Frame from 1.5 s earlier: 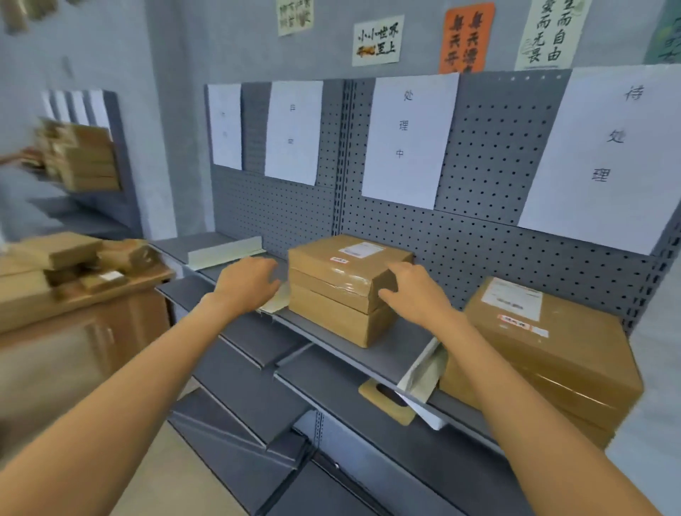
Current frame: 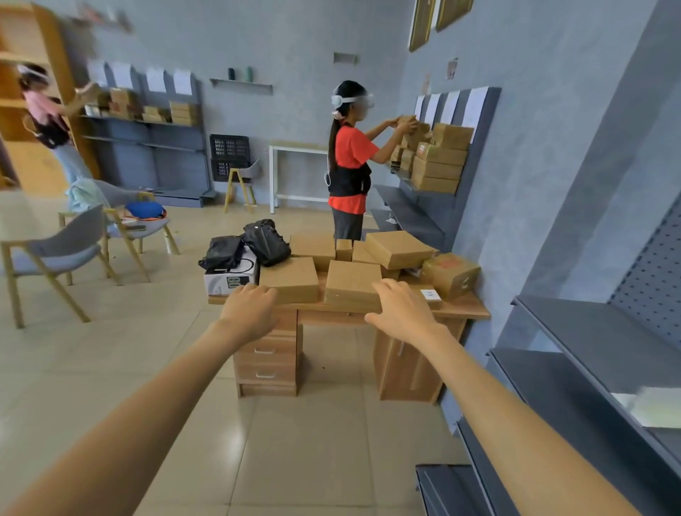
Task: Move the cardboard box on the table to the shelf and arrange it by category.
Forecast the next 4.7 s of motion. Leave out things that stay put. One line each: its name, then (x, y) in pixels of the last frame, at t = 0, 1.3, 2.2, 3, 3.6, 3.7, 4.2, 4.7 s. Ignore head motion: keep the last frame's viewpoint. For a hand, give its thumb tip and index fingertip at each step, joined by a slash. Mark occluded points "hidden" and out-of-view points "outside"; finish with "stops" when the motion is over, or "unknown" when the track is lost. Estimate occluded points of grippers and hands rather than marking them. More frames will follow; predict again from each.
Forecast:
cardboard box with centered shipping label and 已完成 sticker: (353, 285) (353, 285) (353, 282) (357, 248) (352, 240) (349, 239) (338, 224) (341, 232)
left hand: (278, 311)/(274, 294) (336, 269)/(332, 264) (338, 293)/(327, 287) (339, 231)/(332, 238) (339, 221)/(331, 208) (335, 212)/(326, 209) (319, 205)/(313, 208) (338, 215)/(339, 191)
right hand: (365, 310)/(372, 277) (382, 269)/(388, 261) (367, 299)/(377, 295) (374, 241)/(379, 243) (382, 211)/(387, 223) (383, 209)/(384, 220) (364, 222)/(369, 219) (354, 222)/(360, 202)

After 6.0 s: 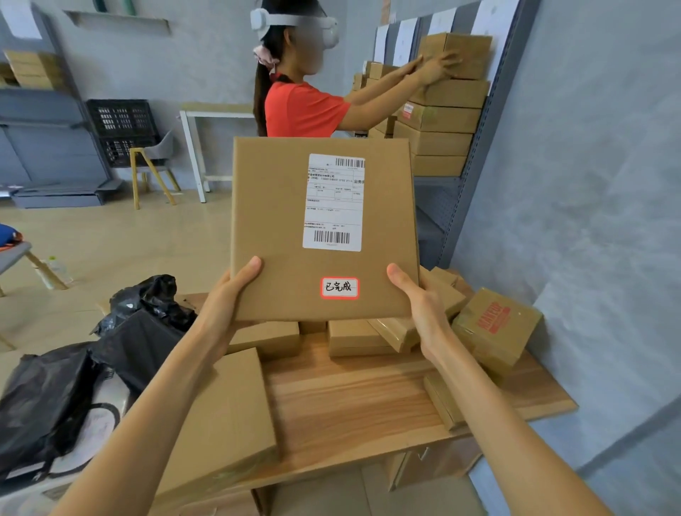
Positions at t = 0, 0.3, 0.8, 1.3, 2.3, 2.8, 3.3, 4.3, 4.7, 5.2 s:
cardboard box with centered shipping label and 已完成 sticker: (323, 229) (423, 207) outside outside outside outside outside outside hidden hidden
left hand: (262, 258)/(268, 262) (352, 236)/(352, 236) (650, 239)/(627, 246) outside outside outside outside (413, 278)/(414, 245) (339, 292)/(335, 270) (382, 311)/(363, 294)
right hand: (388, 268)/(389, 267) (489, 253)/(484, 259) outside unknown

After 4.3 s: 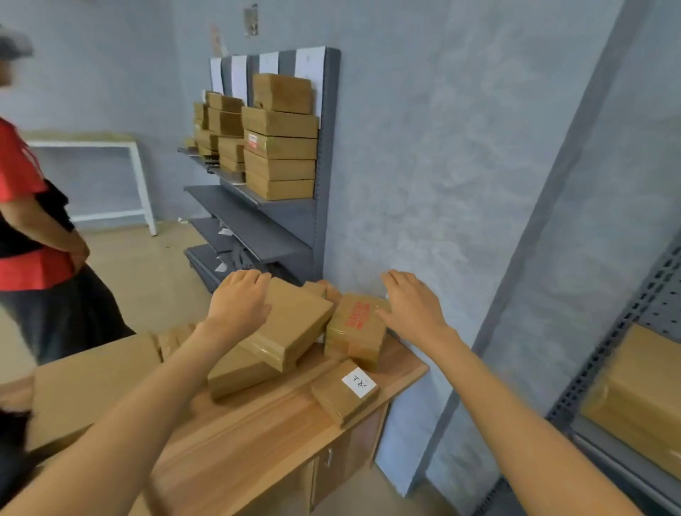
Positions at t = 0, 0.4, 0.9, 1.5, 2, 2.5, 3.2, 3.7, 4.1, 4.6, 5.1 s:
cardboard box with 处理中 sticker: (285, 319) (285, 319) (285, 319) (285, 310) (285, 295) (273, 265) (286, 291) (243, 238) (254, 208) (290, 202) (468, 222)
left hand: (272, 298)/(269, 267) (203, 329)/(196, 307) (256, 336)/(235, 324) (300, 347)/(252, 335) (259, 302)/(244, 307) (223, 237)/(220, 266) (273, 273)/(235, 263) (209, 244)/(190, 255) (215, 226)/(212, 237) (246, 235)/(239, 234) (381, 258)/(381, 255)
right hand: (378, 303)/(383, 274) (334, 308)/(335, 281) (340, 313)/(339, 288) (322, 328)/(324, 297) (309, 291)/(314, 273) (301, 251)/(302, 244) (289, 241)/(287, 242) (295, 233)/(300, 227) (297, 230)/(298, 229) (339, 231)/(343, 234) (542, 297)/(548, 300)

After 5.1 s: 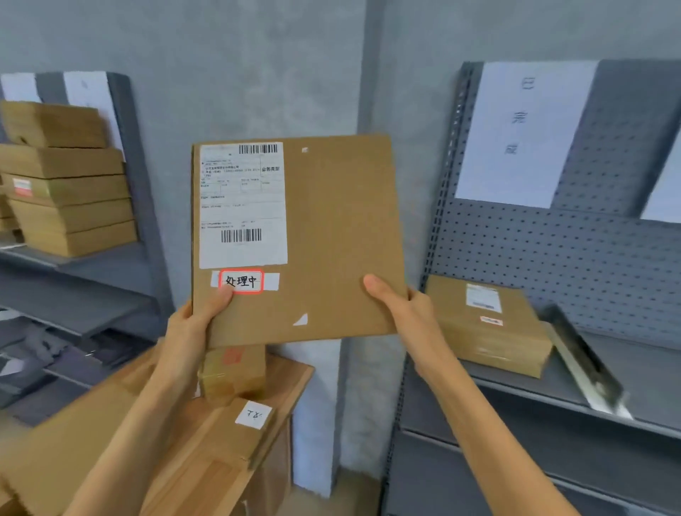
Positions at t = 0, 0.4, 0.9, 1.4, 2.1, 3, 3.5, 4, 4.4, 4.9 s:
cardboard box with 处理中 sticker: (298, 240) (533, 236) outside outside outside outside outside outside outside outside
left hand: (236, 290)/(235, 286) (446, 277)/(423, 266) outside outside outside outside outside outside outside outside
right hand: (362, 280)/(368, 280) (639, 299)/(614, 304) outside unknown

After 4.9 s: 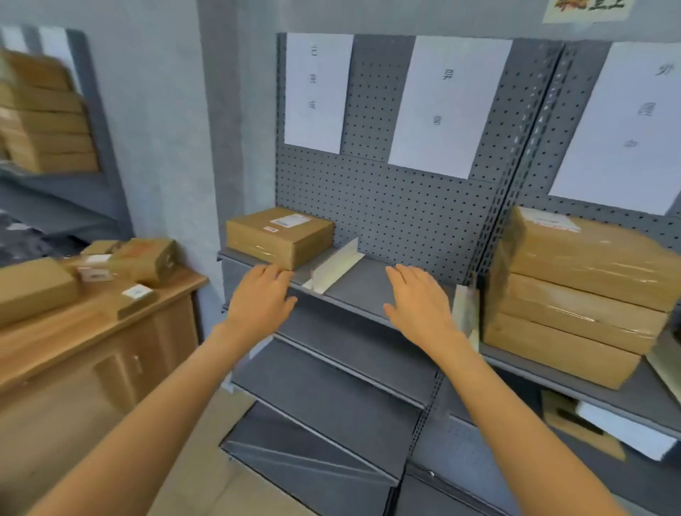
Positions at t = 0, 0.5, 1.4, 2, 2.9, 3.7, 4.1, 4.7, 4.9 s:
left hand: (285, 312)/(279, 289) (29, 344)/(17, 321) outside outside outside outside outside outside outside
right hand: (383, 299)/(390, 261) (170, 306)/(165, 276) outside outside outside outside outside outside outside

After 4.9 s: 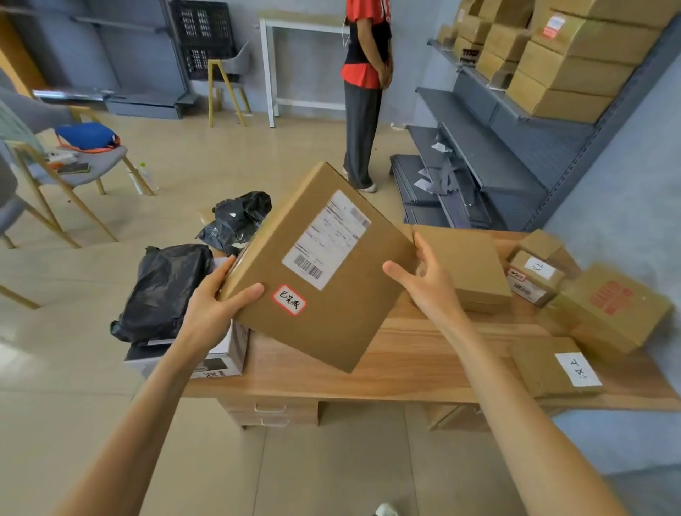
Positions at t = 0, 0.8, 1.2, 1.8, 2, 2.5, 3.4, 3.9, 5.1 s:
cardboard box with corner shipping label and 已完成 sticker: (319, 266) (423, 179) outside hidden hidden hidden hidden hidden hidden
left hand: (267, 287)/(245, 253) (333, 220)/(348, 217) (600, 213)/(585, 216) unknown
right hand: (379, 262)/(412, 230) (498, 244)/(505, 242) outside unknown

